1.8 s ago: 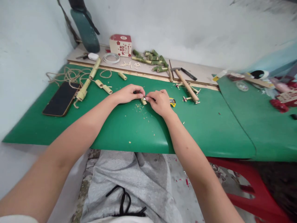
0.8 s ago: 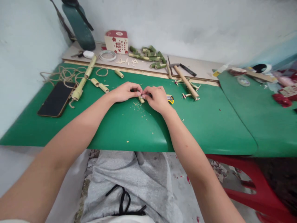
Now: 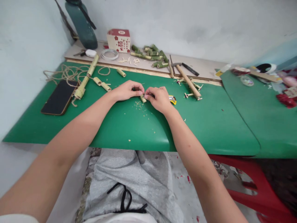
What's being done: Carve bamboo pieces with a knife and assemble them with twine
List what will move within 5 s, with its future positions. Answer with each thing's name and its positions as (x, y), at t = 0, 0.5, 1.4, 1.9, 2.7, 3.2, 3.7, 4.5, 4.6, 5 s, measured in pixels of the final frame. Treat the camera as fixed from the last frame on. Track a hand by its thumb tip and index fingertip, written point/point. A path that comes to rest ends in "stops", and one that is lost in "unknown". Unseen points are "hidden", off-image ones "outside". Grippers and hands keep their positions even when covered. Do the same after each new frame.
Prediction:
yellow and black utility knife: (160, 97) (160, 97) (160, 99) (160, 99) (159, 98) (159, 96) (159, 97) (166, 98) (168, 97) (170, 97)
right hand: (145, 95)/(144, 96) (145, 94)/(144, 95) (146, 97)/(144, 98) (147, 94)/(146, 96) (145, 94)/(143, 95) (144, 94)/(143, 95) (145, 95)/(144, 97) (153, 92)/(151, 93) (157, 89)/(155, 90) (159, 88)/(157, 88)

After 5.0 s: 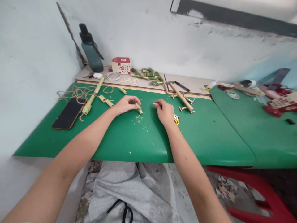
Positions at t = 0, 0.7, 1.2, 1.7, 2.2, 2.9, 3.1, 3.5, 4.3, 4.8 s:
yellow and black utility knife: (166, 111) (161, 111) (160, 108) (158, 110) (157, 110) (156, 110) (156, 110) (156, 110) (159, 112) (156, 110)
left hand: (139, 108)/(140, 105) (140, 108)/(142, 104) (142, 105)/(140, 98) (144, 105)/(142, 101) (144, 106)/(143, 104) stops
right hand: (156, 104)/(154, 103) (152, 105)/(148, 100) (152, 104)/(148, 99) (149, 107)/(146, 108) (147, 108)/(145, 108) (145, 108)/(144, 109) (145, 108)/(144, 109) (145, 109)/(145, 109) (147, 109)/(146, 109) (145, 109)/(144, 110)

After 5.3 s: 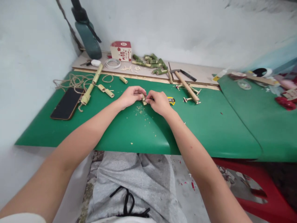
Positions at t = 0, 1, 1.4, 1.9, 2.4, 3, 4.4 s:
short notched bamboo piece: (144, 100) (143, 100) (144, 100) (146, 99) (144, 100) (145, 100) (133, 85)
yellow and black utility knife: (160, 100) (159, 99) (160, 99) (162, 99) (160, 99) (162, 102) (167, 103)
left hand: (144, 98)/(145, 94) (145, 98)/(146, 93) (145, 98)/(145, 94) (146, 98)/(145, 94) (145, 98)/(145, 93) (145, 98)/(144, 94) (136, 76)/(135, 84)
right hand: (147, 100)/(146, 101) (147, 99)/(147, 100) (147, 99)/(146, 100) (150, 98)/(149, 98) (148, 99)/(147, 99) (148, 101)/(147, 101) (140, 128)/(146, 111)

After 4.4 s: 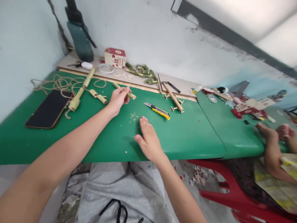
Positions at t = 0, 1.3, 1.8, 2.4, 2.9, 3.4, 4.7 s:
short notched bamboo piece: (131, 95) hidden hidden (105, 112) (118, 102) stops
right hand: (136, 136)/(139, 119) (107, 123)/(113, 113) (103, 157)/(100, 140) (151, 154)/(113, 151) (183, 126)/(166, 115) (121, 213)/(115, 163) (162, 152)/(163, 139)

